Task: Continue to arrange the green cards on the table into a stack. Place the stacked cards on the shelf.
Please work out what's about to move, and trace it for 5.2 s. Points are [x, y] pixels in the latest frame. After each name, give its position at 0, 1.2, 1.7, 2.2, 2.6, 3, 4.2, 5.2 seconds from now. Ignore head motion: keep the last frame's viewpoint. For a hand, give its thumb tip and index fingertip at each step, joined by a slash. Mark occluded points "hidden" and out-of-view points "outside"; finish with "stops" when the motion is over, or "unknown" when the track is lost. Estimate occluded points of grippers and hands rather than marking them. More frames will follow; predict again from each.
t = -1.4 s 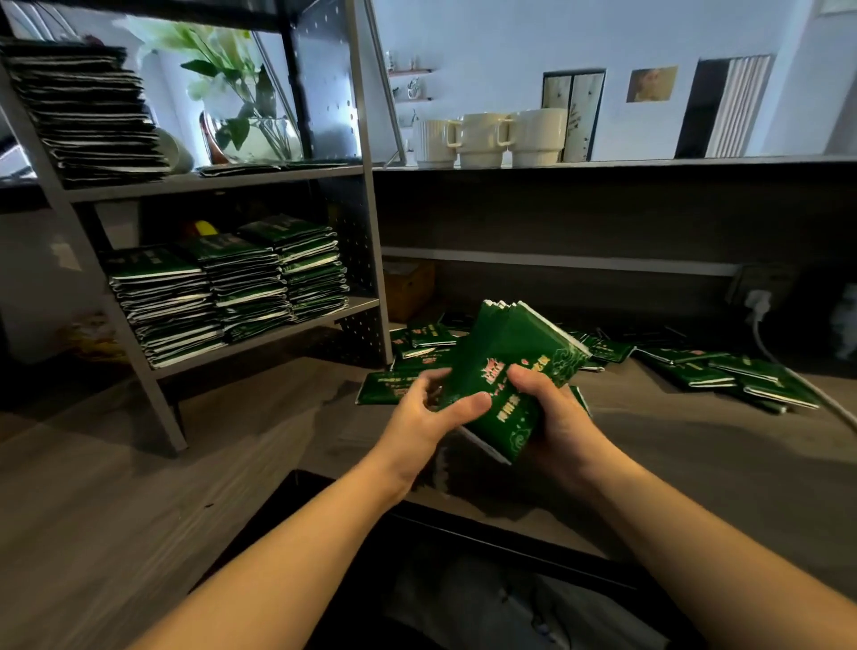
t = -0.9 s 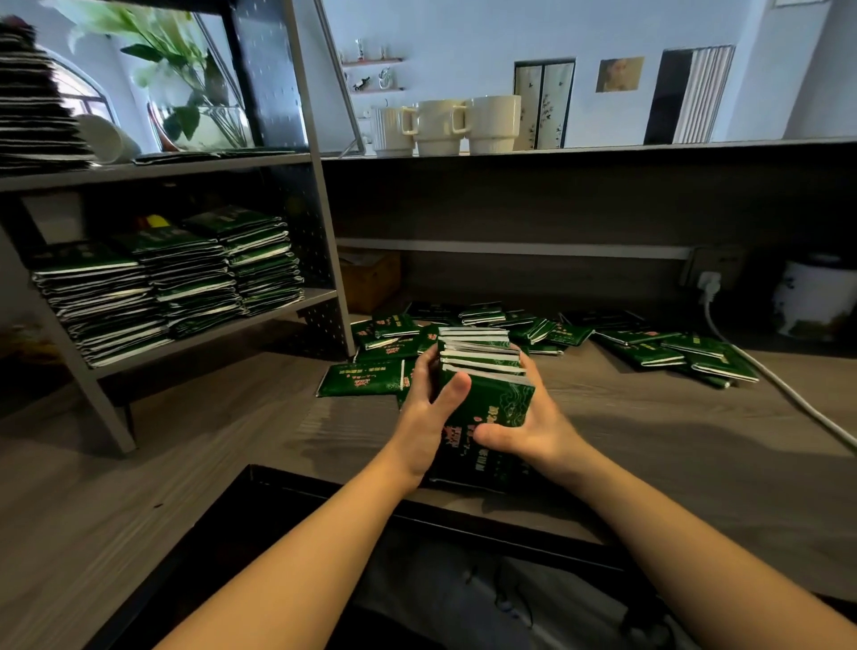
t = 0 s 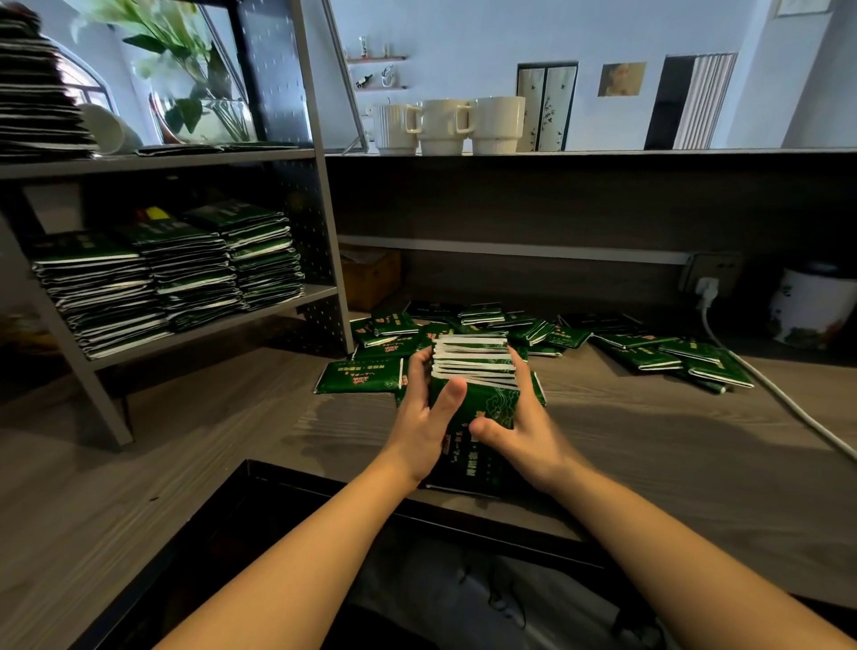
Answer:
stack of green cards: [471, 413] [332, 359] [305, 273] [271, 123] [206, 35] [179, 40] [143, 80] [128, 79]
left hand: [466, 379]/[451, 349] [307, 337]/[316, 328] [271, 234]/[272, 266] [227, 8]/[221, 149] outside/[171, 84] outside/[146, 82] [75, 12]/[105, 89] [65, 4]/[61, 89]
right hand: [461, 419]/[497, 343] [335, 340]/[325, 333] [299, 227]/[296, 256] [265, 31]/[256, 132] outside/[188, 40] outside/[163, 50] outside/[147, 94] [153, 12]/[177, 68]

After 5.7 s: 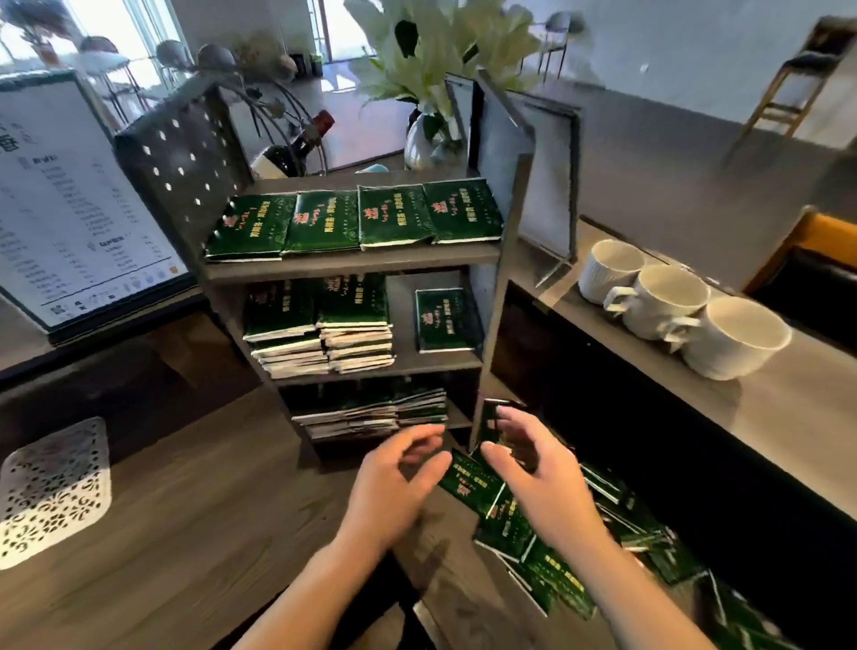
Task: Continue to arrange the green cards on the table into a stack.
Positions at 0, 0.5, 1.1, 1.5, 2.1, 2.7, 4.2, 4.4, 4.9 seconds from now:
stack of green cards: hidden hidden hidden [557, 575] [550, 563] [550, 637] [561, 633] [555, 636] [552, 647]
left hand: [447, 461]/[447, 431] [558, 548]/[565, 530] [555, 553]/[560, 541] [538, 564]/[549, 547] [509, 568]/[515, 547] [491, 588]/[492, 591] [538, 597]/[546, 557] [540, 621]/[549, 612] [530, 609]/[543, 607]
right hand: [482, 444]/[490, 408] [597, 579]/[600, 558] [576, 580]/[589, 565] [556, 596]/[570, 567] [561, 599]/[573, 578] outside outside outside outside

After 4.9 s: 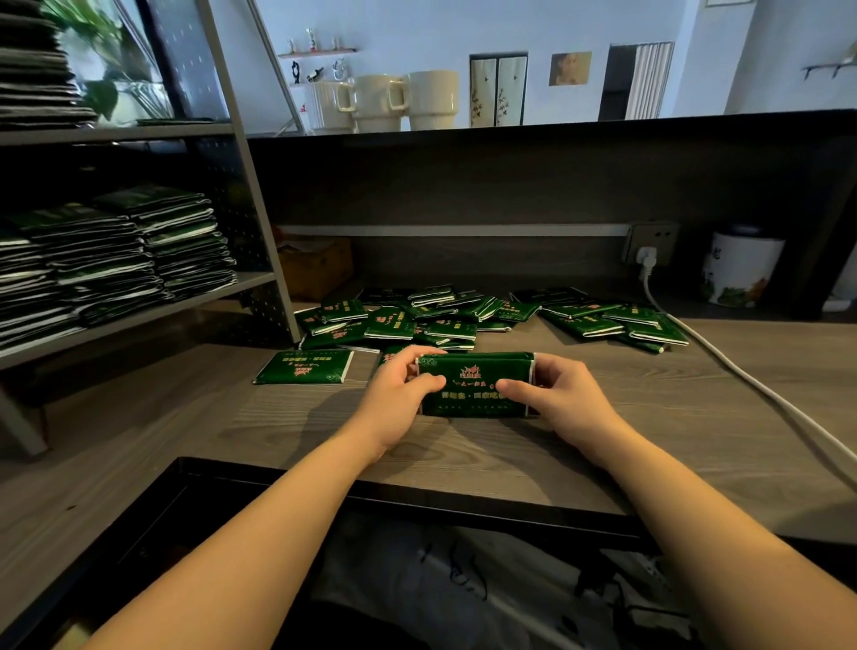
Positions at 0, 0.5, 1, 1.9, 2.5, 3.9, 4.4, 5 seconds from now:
stack of green cards: [475, 385] [449, 395] [435, 380] [456, 374] [453, 380] [321, 365] [328, 366] [336, 372]
green card: [304, 367] [310, 368] [320, 359] [402, 380] hidden hidden hidden hidden
green card: hidden hidden hidden hidden hidden [410, 359] [457, 334] [406, 356]
left hand: [436, 376]/[443, 355] [315, 383]/[303, 357] [310, 367]/[305, 369] [369, 370]/[362, 359] [427, 370]/[409, 345] [285, 363]/[288, 343] [294, 365]/[306, 355] [313, 364]/[321, 343]
right hand: [500, 385]/[495, 369] [476, 393]/[468, 377] [458, 376]/[453, 360] [484, 362]/[472, 352] [462, 382]/[464, 356] [408, 375]/[409, 360] [493, 329]/[478, 327] [435, 352]/[429, 346]

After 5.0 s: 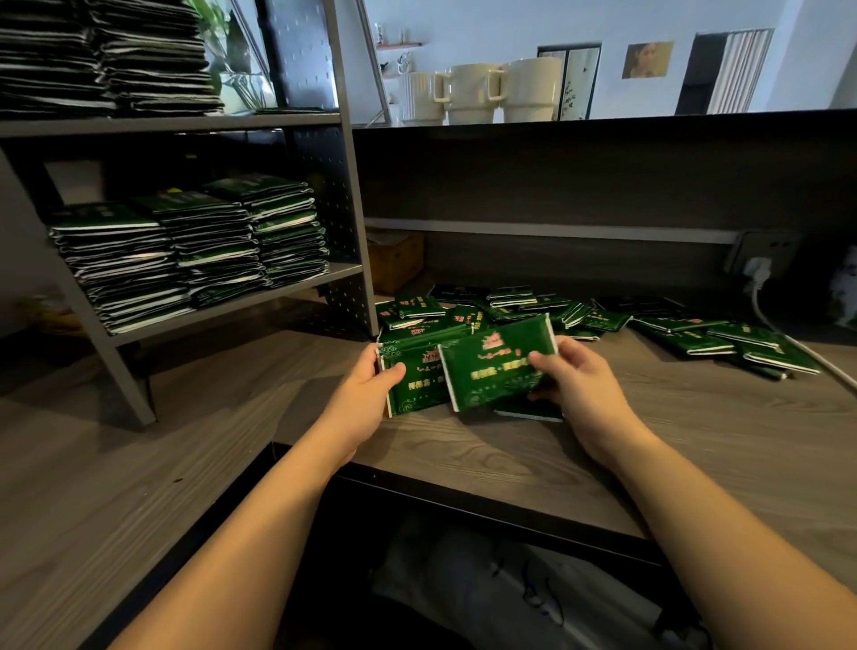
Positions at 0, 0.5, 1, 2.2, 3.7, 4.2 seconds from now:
stack of green cards: [422, 371] [443, 372] [440, 377] [418, 368] [454, 383] [438, 354]
green card: [498, 362] [463, 384] hidden hidden hidden hidden
green card: [530, 405] [530, 405] [530, 405] [506, 418] hidden hidden
left hand: [401, 361]/[408, 340] [416, 352]/[411, 337] [421, 374]/[421, 351] [400, 368]/[398, 352] [436, 380]/[407, 341] [418, 350]/[399, 334]
right hand: [530, 361]/[524, 353] [500, 374]/[513, 394] [537, 355]/[549, 358] [507, 402]/[524, 356] [477, 398]/[494, 340] [512, 350]/[538, 318]

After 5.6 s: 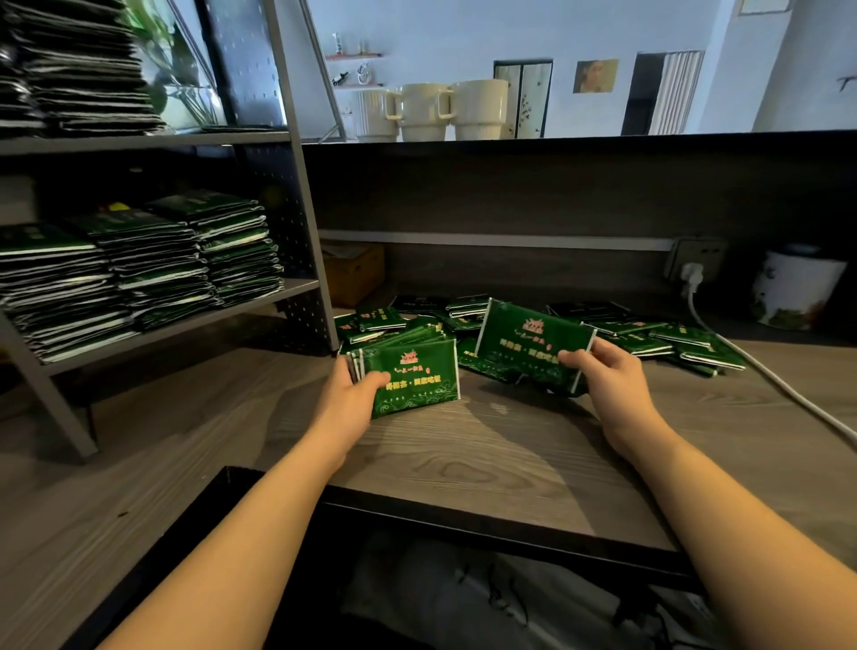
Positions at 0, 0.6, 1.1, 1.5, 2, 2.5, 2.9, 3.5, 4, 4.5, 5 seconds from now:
stack of green cards: [407, 373] [427, 384] [423, 382] [426, 388] [451, 396] [457, 399] [441, 394] [427, 377] [438, 382] [439, 379] [451, 387]
green card: [534, 344] [468, 400] [441, 386] hidden hidden hidden hidden hidden hidden hidden hidden
green card: [516, 373] [499, 446] [534, 387] [499, 372] hidden hidden hidden hidden hidden hidden hidden
green card: hidden hidden hidden hidden hidden hidden hidden [501, 354] [548, 361] [488, 390] hidden
left hand: [386, 371]/[374, 356] [422, 371]/[388, 351] [415, 384]/[373, 352] [417, 379]/[372, 347] [444, 405]/[414, 364] [433, 396]/[403, 353] [427, 389]/[400, 367] [407, 379]/[381, 366] [423, 385]/[398, 363] [427, 378]/[395, 347] [447, 396]/[410, 361]
right hand: [560, 355]/[551, 339] [502, 390]/[499, 384] [558, 355]/[552, 359] [537, 367]/[537, 358] [490, 406]/[500, 371] [492, 403]/[491, 369] [490, 394]/[492, 367] [488, 367]/[518, 339] [563, 364]/[566, 345] [507, 394]/[510, 376] [479, 401]/[500, 363]

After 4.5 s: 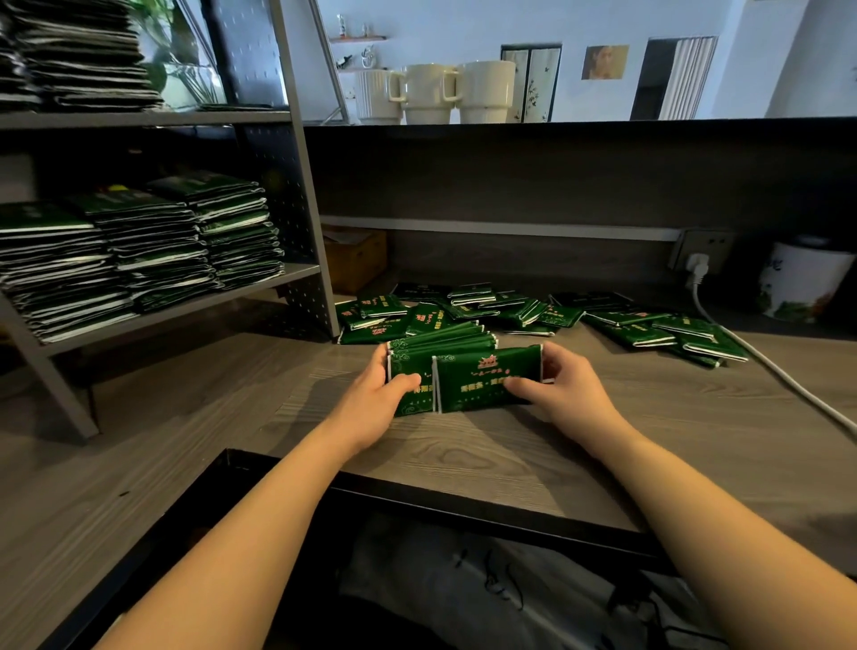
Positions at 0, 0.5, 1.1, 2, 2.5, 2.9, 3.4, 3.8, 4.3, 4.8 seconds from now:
stack of green cards: [439, 366] [452, 374] [466, 393] [517, 357] [525, 357] [521, 363] [504, 375] [502, 377] [511, 367] [507, 359]
green card: [427, 319] [427, 319] [427, 319] [431, 325] [398, 329] [447, 364] hidden hidden hidden hidden
left hand: [428, 364]/[396, 333] [448, 382]/[411, 347] [445, 398]/[445, 367] [419, 331]/[409, 341] [355, 326]/[354, 312] [411, 347]/[411, 333] [460, 359]/[446, 338] [472, 377]/[450, 331] [424, 354]/[432, 329] [400, 335]/[397, 317]
right hand: [508, 382]/[511, 364] [479, 388]/[501, 351] [488, 396]/[489, 363] [530, 351]/[544, 332] [537, 346]/[553, 331] [525, 356]/[538, 336] [506, 392]/[528, 340] [503, 390]/[520, 340] [517, 372]/[527, 345] [511, 358]/[523, 335]

